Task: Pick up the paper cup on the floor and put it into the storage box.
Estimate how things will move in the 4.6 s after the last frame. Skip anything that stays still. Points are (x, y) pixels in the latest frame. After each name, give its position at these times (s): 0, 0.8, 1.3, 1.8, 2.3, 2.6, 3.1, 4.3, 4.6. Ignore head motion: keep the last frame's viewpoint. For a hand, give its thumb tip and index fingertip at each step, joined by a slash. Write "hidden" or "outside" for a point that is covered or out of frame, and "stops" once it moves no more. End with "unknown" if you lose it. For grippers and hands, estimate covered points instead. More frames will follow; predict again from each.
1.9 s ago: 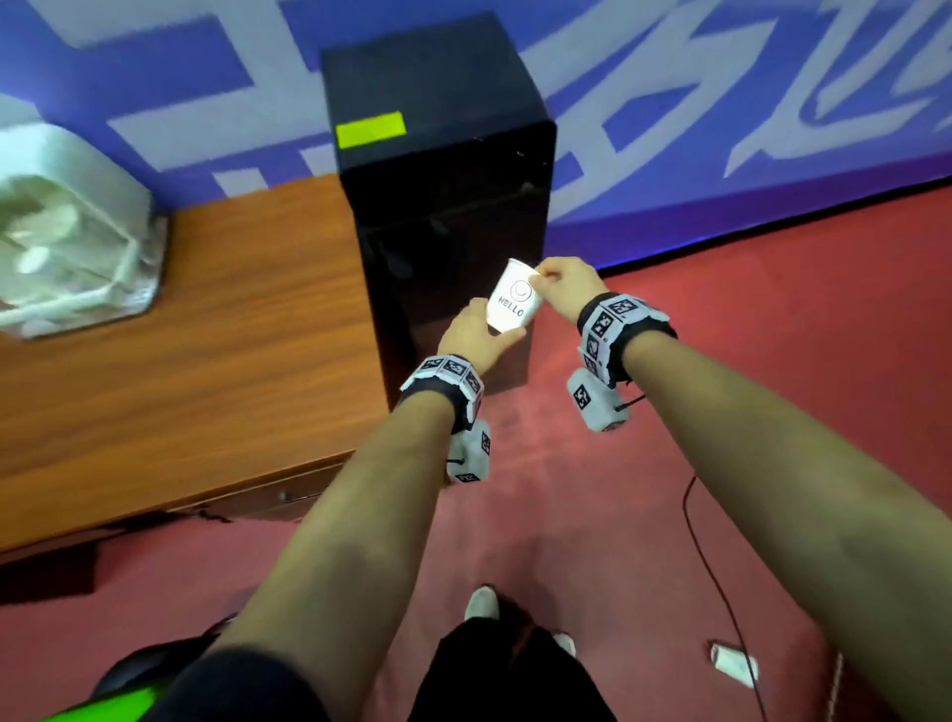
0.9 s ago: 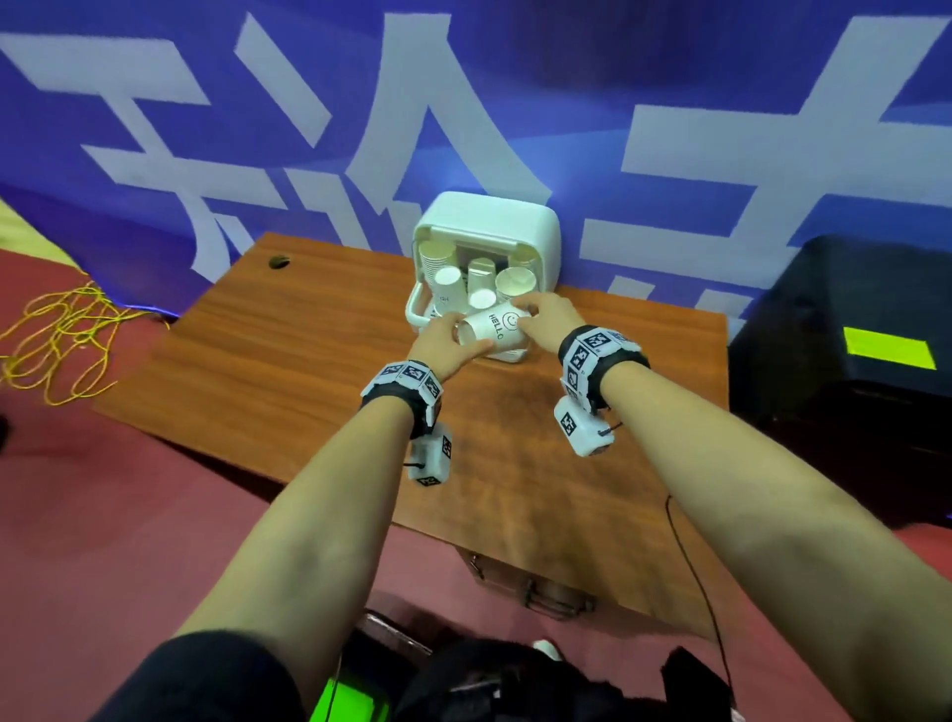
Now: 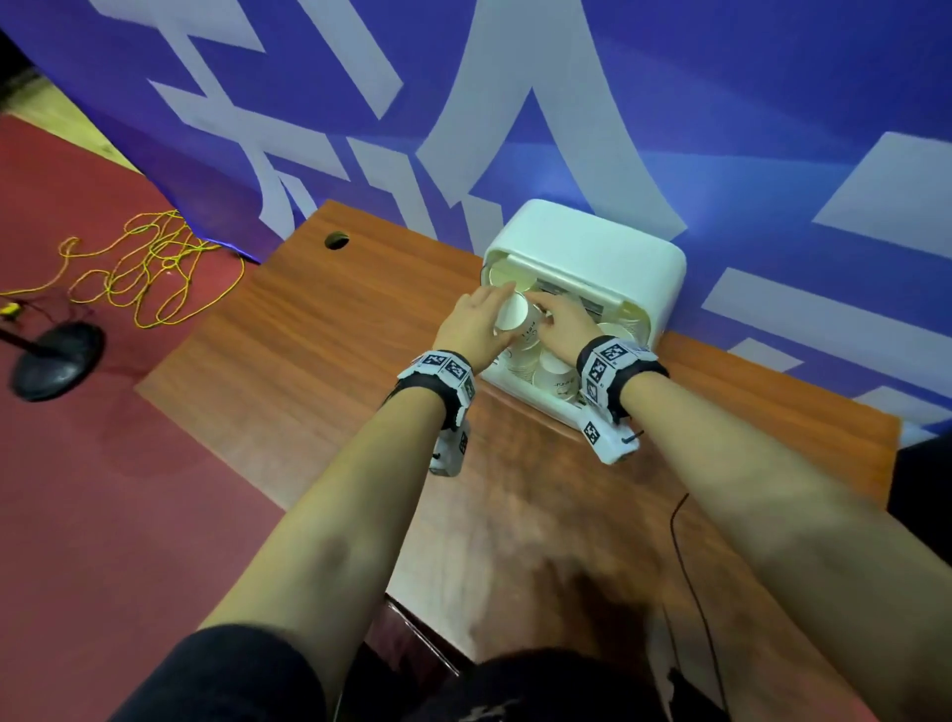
white HELLO smiley paper cup: (516, 317) (517, 333) stops
left hand: (521, 327)/(506, 285) (503, 355)/(500, 312) (622, 449)/(628, 398) outside outside outside outside outside outside
right hand: (539, 322)/(518, 297) (545, 345)/(531, 316) (685, 485)/(688, 436) outside outside outside outside outside unknown

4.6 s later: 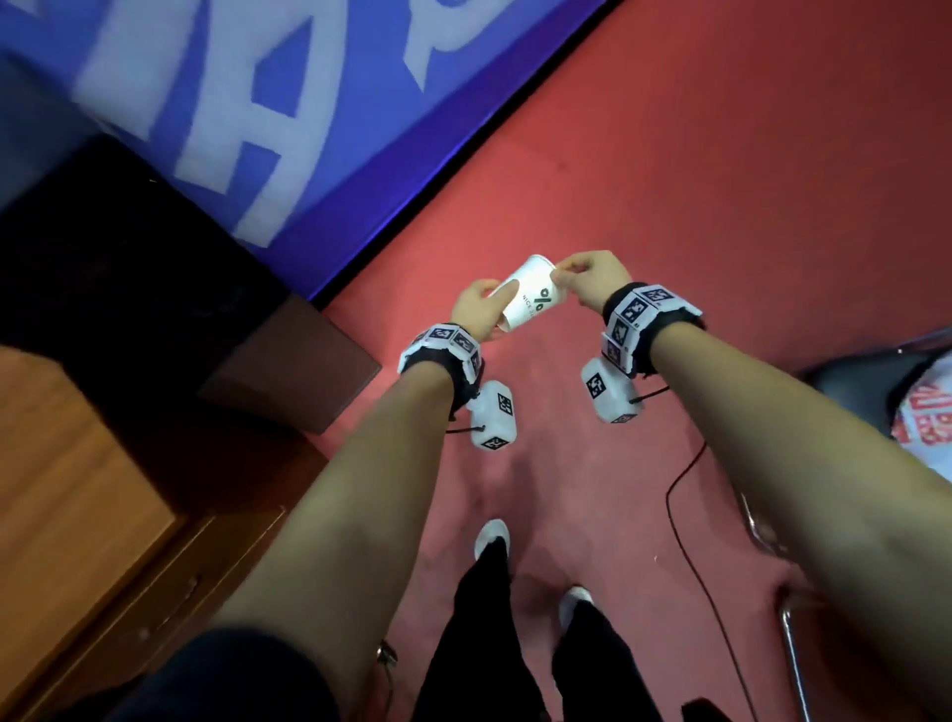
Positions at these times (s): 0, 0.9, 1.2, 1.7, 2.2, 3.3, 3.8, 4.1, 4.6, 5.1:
white paper cup with percent sign: (527, 292) outside outside outside outside outside outside outside outside outside
left hand: (508, 285)/(499, 288) outside outside outside outside outside outside outside outside outside
right hand: (549, 274)/(545, 276) outside outside outside outside outside outside outside outside outside

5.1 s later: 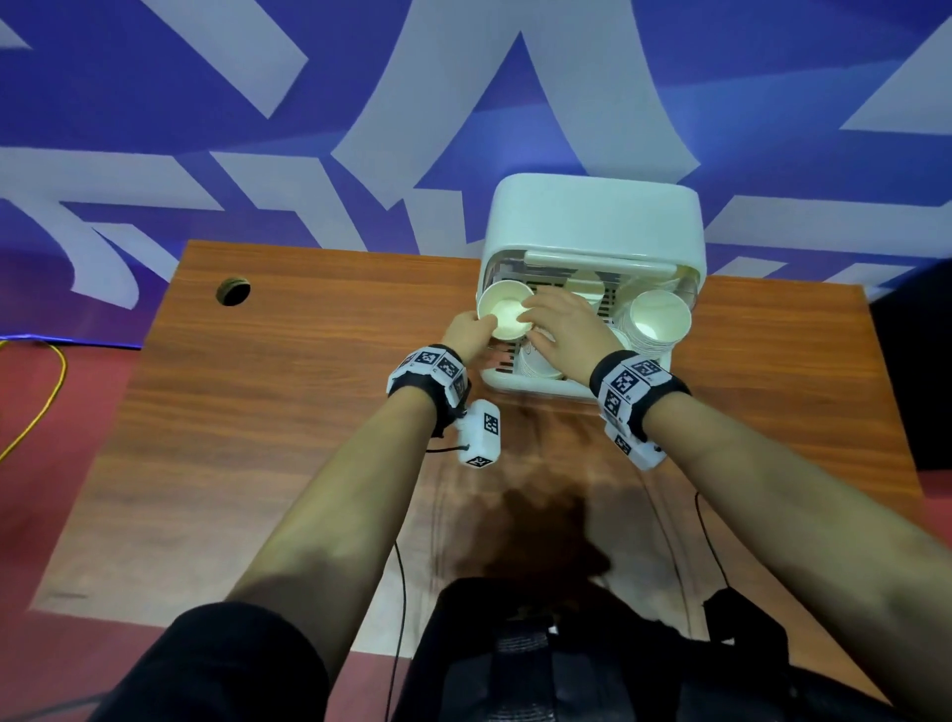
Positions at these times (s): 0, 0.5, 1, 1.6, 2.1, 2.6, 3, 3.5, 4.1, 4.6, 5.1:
white HELLO smiley paper cup: (549, 345) (549, 345) (549, 345) (549, 345) (550, 340) (549, 328) (519, 305) (513, 295) (517, 290) (522, 291) (513, 283)
white paper cup with percent sign: (507, 310) (475, 345) hidden hidden hidden hidden hidden hidden hidden hidden hidden
stack of percent-sign paper cups: (507, 316) (489, 336) (484, 339) (606, 372) (612, 370) (614, 361) (587, 337) (551, 325) (564, 327) stops
left hand: (493, 326)/(498, 326) (457, 351)/(468, 333) (442, 363)/(463, 325) (607, 474)/(590, 373) (548, 362)/(525, 325) (567, 345)/(542, 310) (536, 316)/(512, 285) (498, 340)/(497, 304) (524, 348)/(529, 340) (502, 297)/(524, 317) (506, 306)/(502, 307)
right hand: (532, 331)/(523, 320) (551, 311)/(555, 287) (528, 308)/(552, 270) (616, 344)/(636, 288) (610, 363)/(658, 285) (608, 357)/(651, 294) (583, 338)/(620, 280) (541, 335)/(573, 277) (558, 336)/(591, 271) (569, 348)/(599, 277) (569, 347)/(595, 279)

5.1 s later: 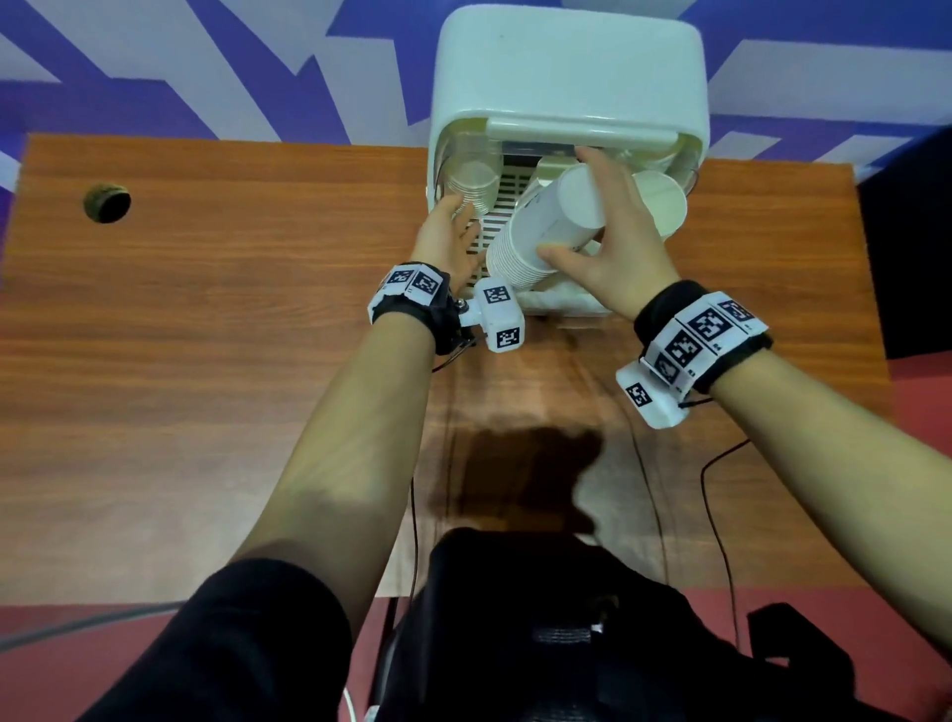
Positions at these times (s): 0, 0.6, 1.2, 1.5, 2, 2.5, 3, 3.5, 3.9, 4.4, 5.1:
stack of percent-sign paper cups: (546, 228) (476, 220) (476, 197) (476, 201) (494, 197) stops
short stack of lettered paper cups: hidden (591, 247) (591, 247) (591, 247) (581, 258) (576, 256) (568, 257) (561, 238) (554, 217) (562, 212) (562, 212)
short stack of printed paper cups: (559, 186) (559, 186) (559, 186) (559, 186) (559, 186) (554, 187) (551, 185) (555, 168) stops
stack of blue-logo paper cups: (657, 205) (657, 205) (657, 205) (657, 205) (657, 205) (657, 205) (657, 205) (657, 205) (657, 205) (643, 229) (599, 261)
left hand: (466, 203)/(460, 206) (457, 243)/(450, 203) (473, 230)/(459, 188) (460, 247)/(449, 236) (544, 230)/(548, 239) (543, 204)/(534, 213) (546, 195)/(537, 207) (546, 221)/(550, 221) (527, 211)/(544, 215) (565, 248)/(565, 252) (545, 258)/(536, 261)
right hand: (547, 248)/(578, 156) (484, 221)/(510, 156) (474, 215)/(497, 181) (488, 217)/(498, 183) (620, 269)/(609, 248) (606, 284)/(595, 261) (591, 284)/(581, 250) (572, 264)/(561, 228) (565, 251)/(550, 207) (623, 259)/(632, 261) (642, 266)/(631, 255)

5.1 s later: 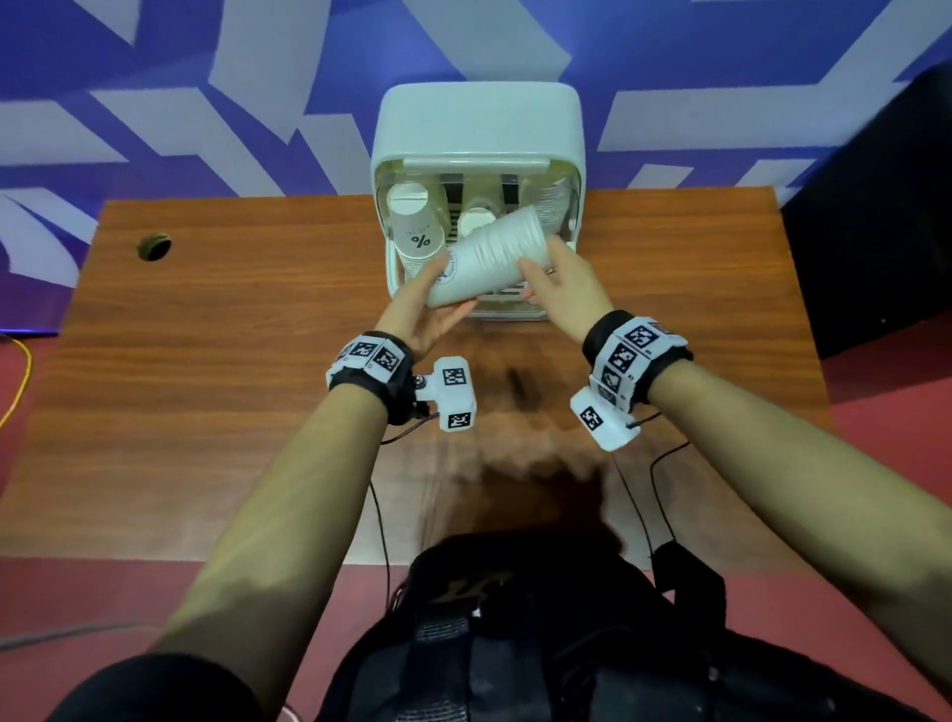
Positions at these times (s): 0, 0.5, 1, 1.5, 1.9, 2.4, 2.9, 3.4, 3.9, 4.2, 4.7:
stack of blue-logo paper cups: (488, 256) (437, 267) (445, 260) (434, 250) (477, 264) (498, 289) (509, 304) (494, 275) (486, 254) (484, 224) (485, 297)
stack of blue-logo paper cups: (547, 201) (546, 213) (539, 229) (545, 235) (588, 218) (600, 234) (555, 249) (558, 264) (543, 239) (537, 219) (532, 217)
left hand: (446, 256)/(450, 263) (408, 241)/(401, 244) (421, 237)/(403, 228) (431, 232)/(400, 213) (490, 253)/(453, 218) (508, 283)/(479, 241) (522, 293)/(498, 248) (506, 251)/(475, 220) (488, 216)/(456, 191) (502, 224)/(471, 191) (495, 294)/(470, 265)
right hand: (519, 257)/(521, 253) (529, 247)/(544, 187) (526, 256)/(536, 250) (538, 258)/(553, 261) (611, 223)/(638, 228) (611, 215)/(649, 197) (536, 269)/(580, 201) (547, 276)/(571, 220) (543, 246)/(551, 207) (542, 244)/(544, 214) (549, 341)/(578, 328)

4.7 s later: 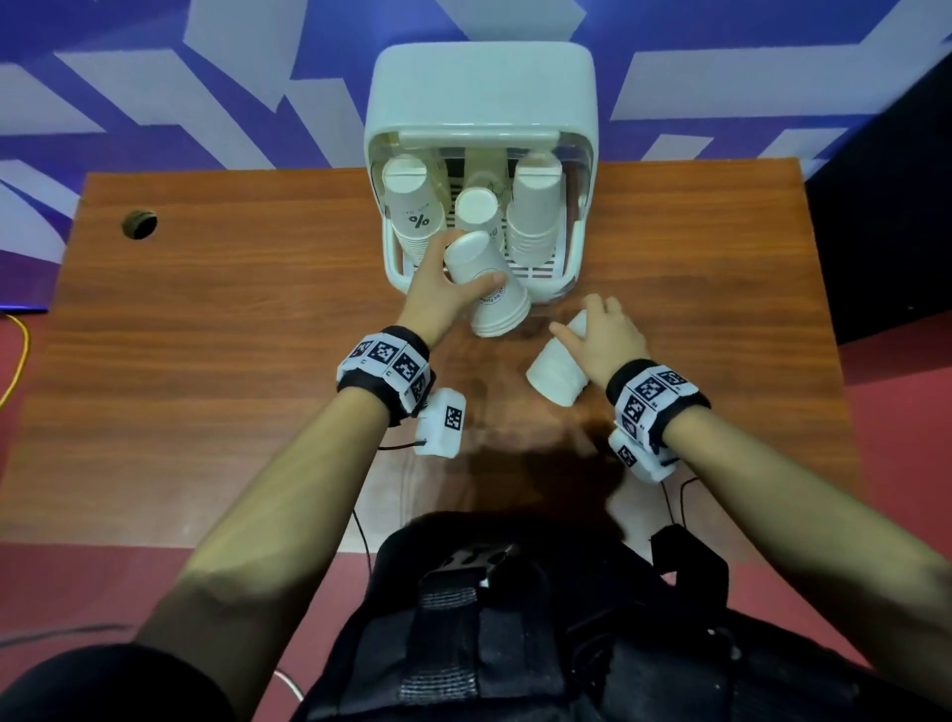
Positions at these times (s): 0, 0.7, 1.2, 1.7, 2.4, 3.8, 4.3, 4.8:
stack of blue-logo paper cups: (488, 283) (513, 285) (512, 211) (528, 205) (542, 216) (664, 219) (644, 217) (574, 204)
stack of blue-logo paper cups: (534, 205) (534, 205) (534, 205) hidden hidden (554, 196) (552, 185) (547, 171)
left hand: (499, 281)/(472, 248) (526, 276)/(495, 246) (534, 223)/(497, 179) (547, 225)/(510, 185) (527, 237)/(539, 233) (538, 205)/(541, 222) (531, 197)/(527, 206) (509, 253)/(511, 254)
right hand: (555, 329)/(586, 314) (548, 384)/(564, 338) (502, 268)/(537, 194) (521, 258)/(541, 205) (528, 251)/(554, 196) (643, 230)/(700, 185) (627, 230)/(678, 180) (553, 226)/(598, 173)

